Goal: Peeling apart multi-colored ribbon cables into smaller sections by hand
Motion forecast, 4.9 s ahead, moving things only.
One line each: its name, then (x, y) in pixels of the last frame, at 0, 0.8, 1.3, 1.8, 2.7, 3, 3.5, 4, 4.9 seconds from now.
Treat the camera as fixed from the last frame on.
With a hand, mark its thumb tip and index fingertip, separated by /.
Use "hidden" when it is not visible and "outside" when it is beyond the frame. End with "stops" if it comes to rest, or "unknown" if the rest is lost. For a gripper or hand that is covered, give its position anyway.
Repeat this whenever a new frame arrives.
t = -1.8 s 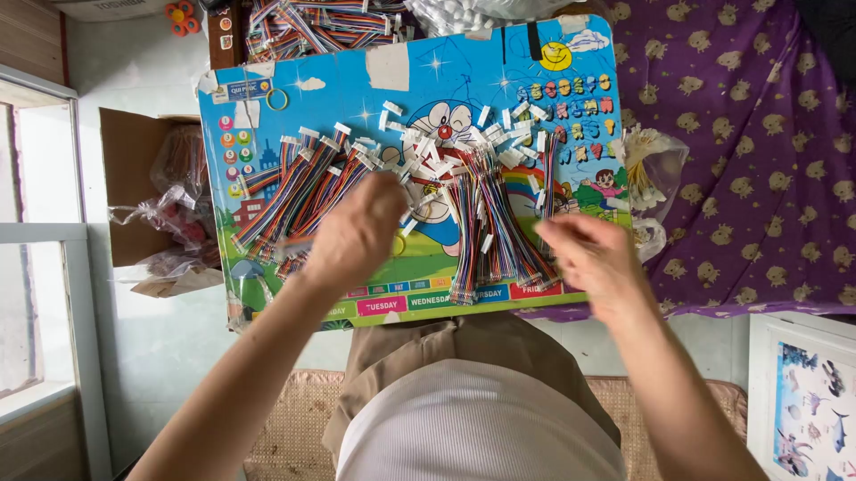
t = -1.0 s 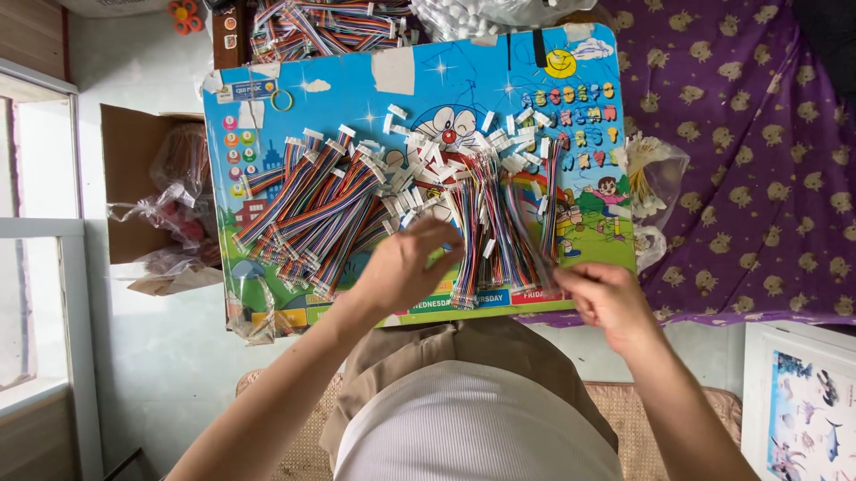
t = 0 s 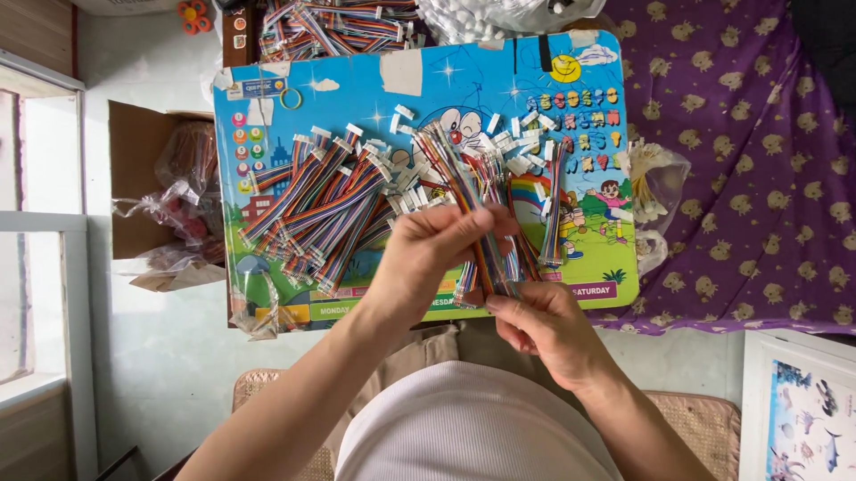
multi-colored ribbon cable: (468, 214) (472, 301) (462, 311) (461, 299) (441, 316) (429, 313) (424, 318) (416, 311) (410, 303)
handful of white connectors: hidden hidden (563, 269) (554, 280) (542, 295) (537, 300) (527, 309) (532, 299) (543, 279)
left hand: (496, 208)/(507, 226) (525, 275)/(502, 306) (503, 274)/(510, 284) (529, 265)/(529, 271) (502, 297)/(504, 305) (492, 299)/(494, 303) (494, 313)/(499, 312) (481, 305)/(488, 304) (479, 308)/(480, 306)
right hand: (485, 293)/(497, 337) (526, 226)/(515, 256) (536, 227)/(522, 270) (521, 204)/(513, 223) (514, 267)/(499, 247) (509, 288)/(497, 270) (503, 289)/(488, 239) (510, 286)/(493, 278) (506, 293)/(495, 281)

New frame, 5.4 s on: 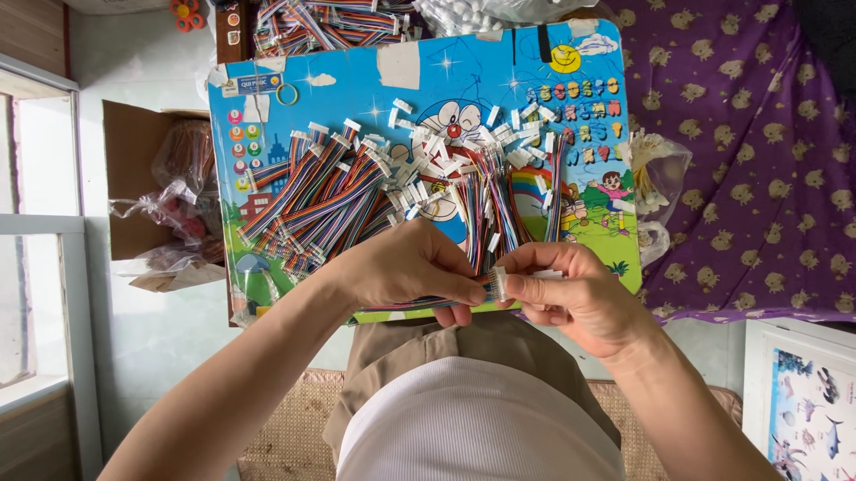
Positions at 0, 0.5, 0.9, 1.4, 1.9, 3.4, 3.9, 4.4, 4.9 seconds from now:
multi-colored ribbon cable: (412, 301) (412, 293) (407, 276) (406, 271) (400, 266) (392, 266) (390, 266) (402, 261) (387, 260)
white plastic connector: (499, 283) (501, 279) (496, 255) (492, 265) (492, 262) (484, 267) (484, 261) (493, 254) (494, 256)
handful of white connectors: (546, 275) (551, 271) (545, 263) (543, 263) (541, 260) (531, 267) (531, 263) hidden hidden
left hand: (484, 301)/(482, 299) (483, 292)/(481, 296) (491, 272)/(496, 289) (479, 268)/(483, 280) (481, 260)/(472, 271) (471, 265)/(461, 287) (466, 263)/(455, 275) (472, 257)/(465, 246) (484, 270)/(473, 274)
right hand: (505, 285)/(493, 278) (502, 282)/(500, 275) (500, 261)/(498, 254) (498, 266)/(494, 257) (497, 264)/(493, 258) (477, 271)/(479, 260) (486, 265)/(484, 255) (499, 258)/(490, 249) (500, 260)/(491, 253)

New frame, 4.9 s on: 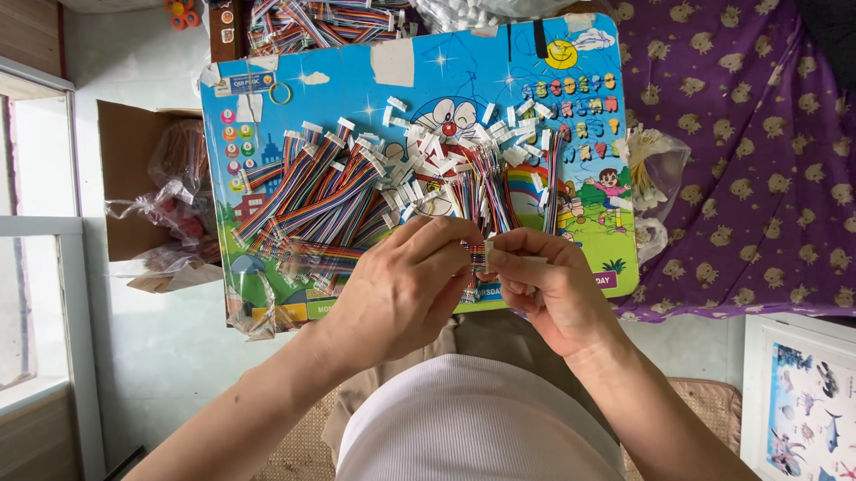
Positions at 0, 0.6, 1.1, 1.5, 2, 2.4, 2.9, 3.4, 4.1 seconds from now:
multi-colored ribbon cable: (381, 259) (315, 201) (314, 162) stops
multi-colored ribbon cable: hidden (508, 226) (509, 222) (502, 214) (506, 209) (483, 197) (431, 171) (409, 239) (419, 261)
white plastic connector: (488, 255) (370, 144) (355, 95) stops
left hand: (476, 270)/(466, 274) (373, 172)/(370, 177) (458, 264)/(461, 263) (492, 267)/(500, 262) (512, 261)/(501, 268) (513, 260)/(488, 286) (462, 189)/(455, 223) (389, 152)/(419, 157) (472, 240)/(398, 275)
right hand: (494, 259)/(485, 252) (543, 229)/(534, 237) (517, 282)/(538, 279) (533, 264)/(527, 275) (518, 289)/(516, 307) (503, 287)/(499, 302) (480, 266)/(478, 291) (598, 300)/(570, 289) (451, 182)/(517, 239)

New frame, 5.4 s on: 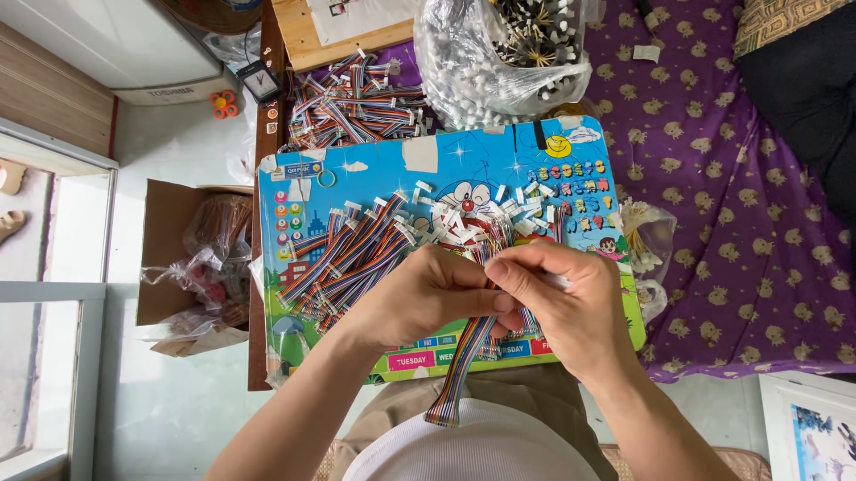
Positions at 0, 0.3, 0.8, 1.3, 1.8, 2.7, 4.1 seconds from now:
multi-colored ribbon cable: (468, 342) (460, 327) (460, 335) (467, 327) (465, 323) (441, 304) (431, 343)
white plastic connector: hidden hidden hidden hidden hidden (523, 285) (509, 316)
handful of white connectors: (556, 281) hidden hidden hidden hidden (533, 313) (564, 312)
left hand: (516, 306)/(518, 320) (521, 289)/(518, 302) (527, 287)/(531, 316) (531, 284)/(539, 308) (519, 289)/(520, 290) (491, 282)/(499, 294) (493, 337)/(503, 338)
right hand: (486, 269)/(480, 276) (518, 243)/(509, 250) (522, 257)/(509, 273) (523, 251)/(511, 270) (521, 253)/(512, 271) (531, 285)/(509, 259) (524, 323)/(506, 301)

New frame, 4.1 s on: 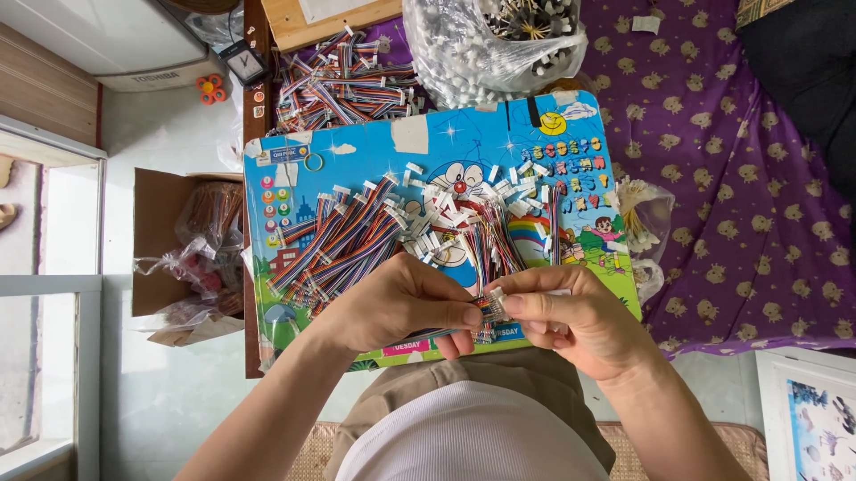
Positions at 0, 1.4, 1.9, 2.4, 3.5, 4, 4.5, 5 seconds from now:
multi-colored ribbon cable: (417, 329) (402, 325) (399, 325) (397, 321) (404, 332) (406, 335) (402, 322) (400, 317)
white plastic connector: (498, 299) (489, 300) (485, 303) (485, 303) (487, 310) (490, 311) (482, 306) (480, 298)
handful of white connectors: (554, 294) (543, 290) (538, 293) (539, 296) (542, 297) (538, 302) stops
left hand: (479, 321)/(490, 322) (466, 320)/(475, 315) (464, 321)/(470, 318) (465, 318)/(473, 314) (470, 336)/(478, 331) (473, 335)/(480, 328) (466, 322)/(471, 320) (471, 309)/(478, 325)
right hand: (513, 306)/(495, 285) (503, 302)/(485, 285) (499, 303)/(479, 287) (495, 308)/(479, 290) (496, 308)/(482, 298) (499, 311)/(484, 301) (483, 308)/(476, 299) (484, 306)/(480, 297)

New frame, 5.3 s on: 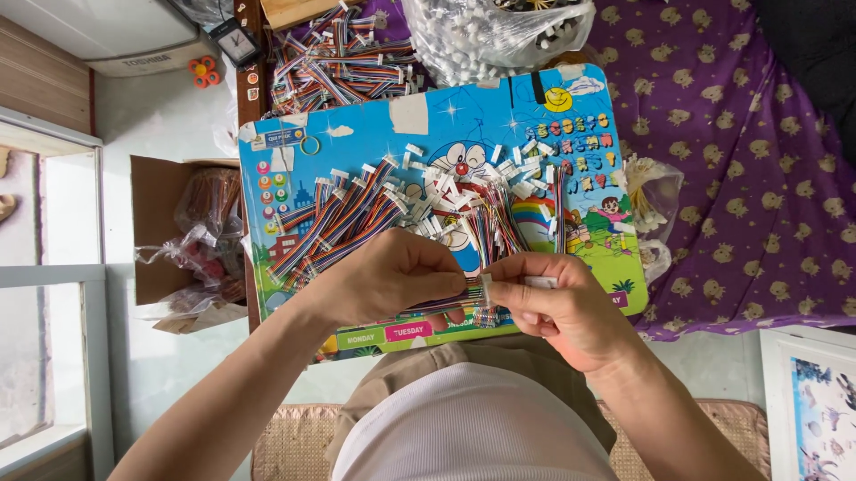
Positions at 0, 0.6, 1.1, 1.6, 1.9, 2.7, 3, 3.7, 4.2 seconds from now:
multi-colored ribbon cable: (404, 306) (405, 314) (402, 311) (404, 311) (394, 294) (393, 296) (395, 291) (382, 287) (382, 286)
handful of white connectors: (539, 282) (535, 288) (532, 290) (531, 291) (532, 289) (529, 292) (532, 287) (522, 291) (523, 289)
left hand: (464, 281)/(467, 296) (457, 287)/(458, 308) (458, 298)/(453, 312) (458, 288)/(458, 307) (463, 278)/(466, 298) (464, 293)/(458, 323) (470, 302)/(461, 327) (452, 287)/(439, 309) (455, 282)/(455, 307)
right hand: (494, 292)/(483, 285) (490, 302)/(480, 292) (486, 303)/(477, 296) (485, 304)/(479, 296) (485, 298)/(480, 287) (479, 296)/(478, 289) (484, 293)/(481, 281) (477, 294)/(473, 284) (472, 289)/(468, 281)

